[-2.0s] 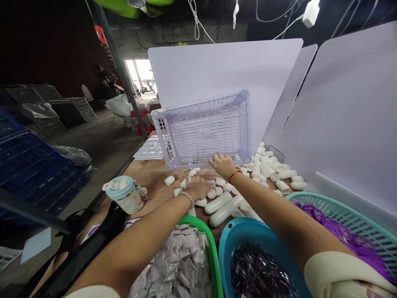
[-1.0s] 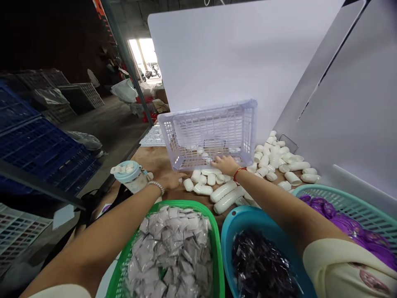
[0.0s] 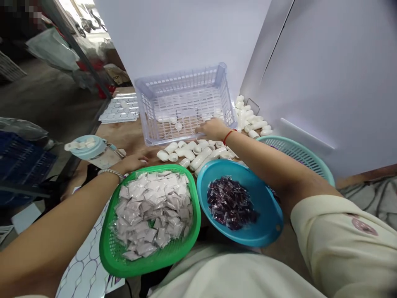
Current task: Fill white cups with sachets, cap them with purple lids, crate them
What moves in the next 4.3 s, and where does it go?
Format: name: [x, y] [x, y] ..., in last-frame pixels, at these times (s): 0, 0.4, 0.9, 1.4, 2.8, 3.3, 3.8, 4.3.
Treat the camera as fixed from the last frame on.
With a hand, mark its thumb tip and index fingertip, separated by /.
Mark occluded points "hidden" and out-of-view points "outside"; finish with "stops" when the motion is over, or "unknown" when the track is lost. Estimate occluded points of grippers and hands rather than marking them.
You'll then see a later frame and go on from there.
lavender plastic crate: [185, 105] [189, 114] [190, 120] stops
small white plastic cup: hidden hidden hidden hidden [271, 206] [246, 187] [238, 181] [238, 181]
small white plastic cup: hidden hidden hidden hidden [226, 220] [229, 218] [249, 210] [239, 194]
small white plastic cup: hidden hidden hidden hidden [216, 232] [227, 217] [248, 223] [249, 227]
right hand: [198, 139]/[198, 132] [200, 142]/[195, 131] [168, 162]/[160, 160] [171, 162]/[165, 165] [279, 208]/[272, 198] [253, 205]/[248, 194] [263, 215]/[252, 208] [242, 240]/[237, 220]

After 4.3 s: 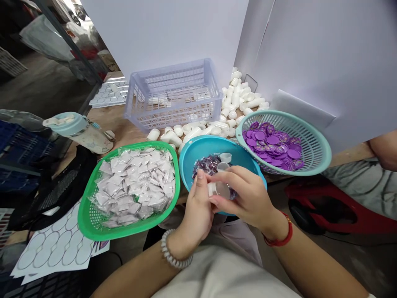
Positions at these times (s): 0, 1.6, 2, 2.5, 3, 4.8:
short stack of white cups: [153, 134] hidden [193, 157] [185, 158] [180, 154] hidden
small white plastic cup: hidden hidden [236, 143] [236, 141] [226, 136] hidden
right hand: [207, 202]/[207, 185] [228, 215]/[219, 192] [228, 137]/[221, 138] [218, 148]/[213, 135] [213, 160]/[210, 138] [211, 198]/[199, 190]

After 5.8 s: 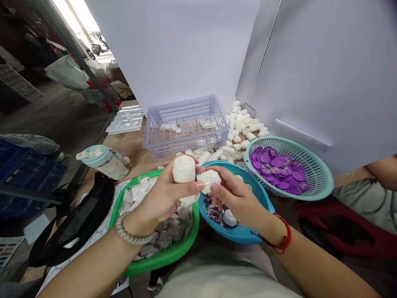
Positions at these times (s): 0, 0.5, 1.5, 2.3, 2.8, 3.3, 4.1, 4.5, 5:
rounded white plastic cup: [184, 169] [200, 186] [211, 194] [195, 184] [207, 185] [227, 224] [223, 197] [225, 204] [213, 199]
rounded white plastic cup: [209, 180] [234, 199] [243, 207] [239, 181] hidden hidden hidden hidden hidden
rounded white plastic cup: [189, 197] [212, 218] [224, 221] [209, 203] [237, 192] [238, 209] hidden hidden hidden
left hand: [211, 187]/[197, 165] [226, 201]/[208, 179] [237, 202]/[215, 185] [218, 184]/[204, 179] [218, 188]/[210, 178] [253, 230]/[241, 203] [217, 185]/[216, 188] [213, 181]/[215, 194] [209, 175]/[210, 189]
right hand: [208, 182]/[200, 174] [239, 216]/[229, 185] [237, 201]/[236, 201] [231, 193]/[228, 178] [234, 199]/[233, 182] [242, 196]/[237, 204] [230, 195]/[226, 181] [238, 194]/[231, 194] [242, 187]/[239, 170]

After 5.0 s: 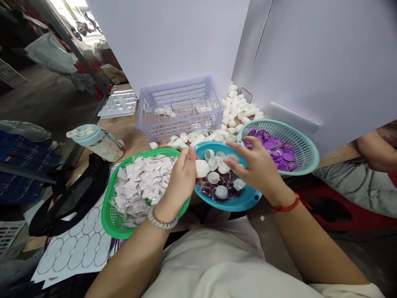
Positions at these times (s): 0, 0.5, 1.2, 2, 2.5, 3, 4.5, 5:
stack of white cups: hidden hidden hidden [170, 135] [207, 163] [206, 171] hidden hidden
small white plastic cup: hidden hidden hidden hidden [227, 149] [232, 156] hidden hidden
small white plastic cup: hidden hidden hidden hidden hidden hidden [202, 163] [192, 163]
left hand: [198, 145]/[199, 162] [199, 148]/[200, 160] [169, 134]/[165, 132] [174, 138]/[169, 136] [202, 172]/[202, 166] [203, 177]/[202, 173] [211, 165]/[212, 153] [204, 169]/[202, 161]
right hand: [229, 156]/[228, 144] [245, 154]/[236, 149] [212, 190]/[203, 187] [212, 188]/[205, 181] [228, 141]/[221, 140] [230, 151]/[225, 150] [233, 159]/[229, 147] unknown

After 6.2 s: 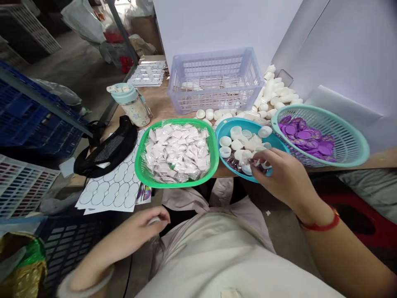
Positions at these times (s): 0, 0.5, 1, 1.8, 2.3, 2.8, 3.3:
small white plastic cup: [154, 221] hidden hidden [182, 212] [201, 198] [235, 173] [203, 165]
small dark purple sachet: [260, 164] hidden hidden hidden hidden [241, 175] hidden
left hand: [164, 216]/[166, 219] [178, 201]/[180, 194] [235, 203]/[229, 199] [190, 219]/[195, 210] [203, 200]/[209, 202] [246, 173]/[245, 172] [213, 161]/[209, 160]
right hand: [250, 170]/[252, 170] [247, 196]/[243, 192] [260, 183]/[259, 187] [241, 207]/[242, 208] [228, 207]/[217, 198] [237, 181]/[238, 187] [223, 144]/[218, 139]

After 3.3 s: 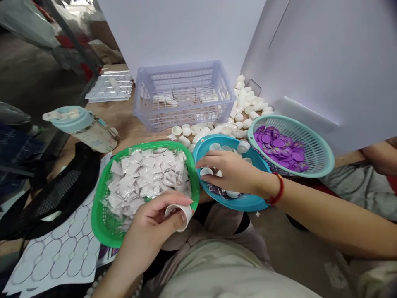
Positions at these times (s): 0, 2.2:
small white plastic cup: [179, 215] [195, 178]
left hand: [189, 209]/[186, 203] [199, 171]/[195, 169]
right hand: [202, 174]/[196, 167] [256, 137]/[254, 133]

